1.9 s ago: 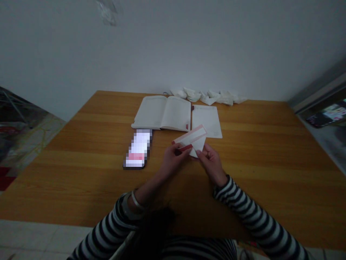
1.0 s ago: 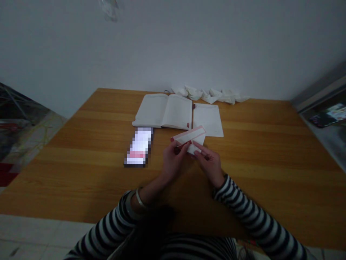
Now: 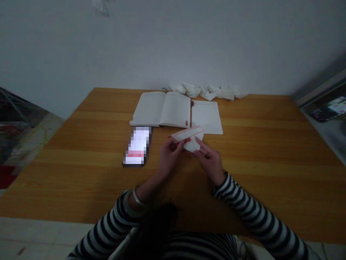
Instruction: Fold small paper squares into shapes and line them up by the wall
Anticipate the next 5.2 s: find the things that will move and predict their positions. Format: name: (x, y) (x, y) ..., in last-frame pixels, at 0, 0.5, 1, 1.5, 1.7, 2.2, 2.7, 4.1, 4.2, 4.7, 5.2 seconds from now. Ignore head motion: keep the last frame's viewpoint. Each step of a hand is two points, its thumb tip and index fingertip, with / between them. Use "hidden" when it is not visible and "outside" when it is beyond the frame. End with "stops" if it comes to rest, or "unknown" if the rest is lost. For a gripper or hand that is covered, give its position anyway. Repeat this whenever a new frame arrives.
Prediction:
folded white paper with red trim: (190, 139) (188, 139) (187, 152) (186, 152) (186, 152) (186, 152) (187, 153) (184, 151) (183, 151) (182, 154) (184, 150)
left hand: (187, 141)/(186, 142) (180, 137)/(169, 130) (185, 149)/(185, 142) (186, 156)/(184, 158) (186, 156)/(183, 159) (185, 157)/(183, 158) (185, 157)/(182, 158) (184, 163)/(186, 155) (190, 174)/(190, 160) (174, 181)/(172, 161) (195, 182)/(186, 157)
right hand: (193, 151)/(194, 137) (196, 151)/(194, 139) (197, 157)/(190, 152) (198, 162)/(192, 161) (199, 164)/(192, 161) (201, 172)/(193, 164) (203, 173)/(195, 164) (195, 174)/(190, 160) (194, 174)/(189, 161) (196, 174)/(190, 161) (191, 174)/(189, 160)

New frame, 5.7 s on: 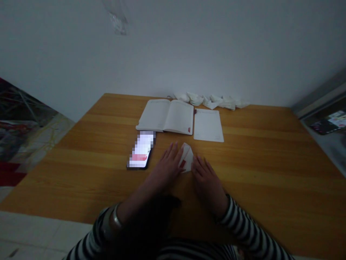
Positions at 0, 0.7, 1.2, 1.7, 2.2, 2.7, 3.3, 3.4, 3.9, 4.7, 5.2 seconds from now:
folded white paper with red trim: (186, 157) (189, 157) (187, 150) (188, 150) (188, 160) (188, 155) (195, 156) (194, 156) (194, 152) stops
left hand: (181, 167)/(183, 150) (188, 148)/(189, 144) (188, 160)/(189, 144) (184, 155)/(186, 148) (180, 158)/(183, 157) (181, 160)/(182, 161) (185, 156)/(183, 159) (186, 158)/(184, 160) (189, 154)/(185, 157) (188, 156)/(183, 160) (190, 159)/(195, 152)
right hand: (196, 177)/(190, 166) (202, 158)/(204, 145) (194, 154)/(191, 148) (197, 153)/(195, 145) (199, 159)/(192, 158) (197, 163)/(193, 163) (201, 158)/(202, 161) (200, 158)/(202, 161) (196, 156)/(203, 159) (195, 159)/(203, 160) (197, 158)/(202, 156)

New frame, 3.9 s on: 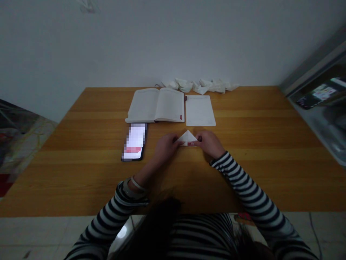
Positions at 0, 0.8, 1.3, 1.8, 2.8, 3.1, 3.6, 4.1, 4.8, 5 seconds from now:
left hand: (182, 142)/(178, 144) (181, 144)/(177, 147) (183, 145)/(188, 139) (183, 157)/(192, 143) (185, 159)/(193, 144) (187, 159)/(188, 142) (169, 154)/(169, 141) (178, 159)/(180, 147) (175, 152)/(175, 141) (179, 141)/(178, 135)
right hand: (189, 143)/(196, 144) (189, 145)/(197, 145) (190, 144)/(195, 142) (205, 138)/(204, 141) (196, 146)/(193, 141) (189, 156)/(186, 144) (187, 158)/(183, 145) (186, 158)/(185, 144) (199, 151)/(198, 140) (196, 143)/(197, 140)

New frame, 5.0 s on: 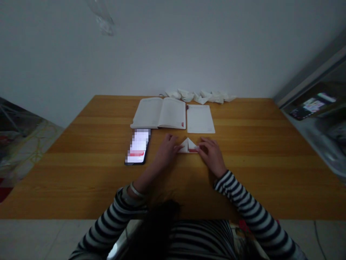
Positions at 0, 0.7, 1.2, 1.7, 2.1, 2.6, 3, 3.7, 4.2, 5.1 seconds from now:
folded white paper with red trim: (188, 146) (187, 148) (192, 147) (189, 148) (188, 155) (190, 157) (191, 155) (190, 147) stops
left hand: (181, 147)/(180, 141) (188, 144)/(184, 138) (188, 148)/(186, 154) (186, 147)/(184, 141) (184, 153)/(182, 144) (182, 166)/(189, 159) (182, 164)/(190, 160) (183, 149)/(182, 153) (182, 150)/(180, 146) (175, 165)/(176, 152)
right hand: (196, 149)/(197, 147) (194, 140)/(196, 144) (194, 140)/(198, 131) (191, 148)/(189, 140) (194, 147)/(191, 140) (197, 168)/(188, 161) (200, 165)/(190, 160) (196, 149)/(195, 149) (196, 149)/(198, 146) (202, 163)/(200, 150)

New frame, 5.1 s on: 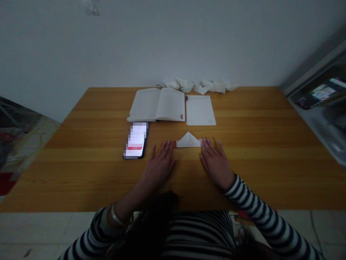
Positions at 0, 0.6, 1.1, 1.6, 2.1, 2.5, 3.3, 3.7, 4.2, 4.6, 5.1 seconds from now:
folded white paper with red trim: (188, 141) (187, 141) (188, 127) (187, 129) (186, 137) (186, 140) (182, 143) (183, 138) (181, 136) (183, 132) (189, 137)
left hand: (174, 159)/(175, 145) (184, 141)/(180, 144) (186, 141)/(187, 136) (179, 131)/(169, 117) (179, 140)/(178, 136) (182, 146)/(183, 142) (180, 141)/(179, 140) (178, 135)/(178, 127) (176, 132)/(178, 131) (180, 139)/(179, 129) (183, 142)/(183, 145)
right hand: (202, 156)/(200, 143) (198, 152)/(195, 141) (187, 137)/(184, 130) (191, 131)/(195, 121) (188, 136)/(185, 125) (186, 139)/(183, 129) (184, 159)/(181, 130) (189, 135)/(188, 123) (190, 139)/(188, 133) (188, 138)/(187, 129) (190, 134)/(191, 136)

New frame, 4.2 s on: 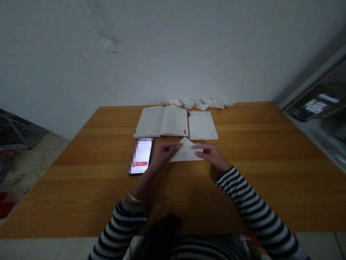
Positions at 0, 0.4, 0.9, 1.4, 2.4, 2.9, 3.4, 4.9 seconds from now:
folded white paper with red trim: (186, 151) (188, 147) (194, 152) (190, 154) (192, 155) (191, 150) (194, 152) (191, 144)
left hand: (181, 148)/(182, 146) (185, 154)/(184, 144) (189, 157)/(188, 160) (188, 151)/(189, 153) (187, 152)/(184, 151) (185, 150)/(184, 150) (185, 154)/(189, 153) (180, 147)/(180, 149)
right hand: (195, 154)/(192, 148) (193, 153)/(192, 144) (195, 149)/(196, 151) (194, 149)/(193, 144) (190, 155)/(189, 153) (194, 153)/(190, 153) (193, 152)/(191, 153) (202, 143)/(203, 147)

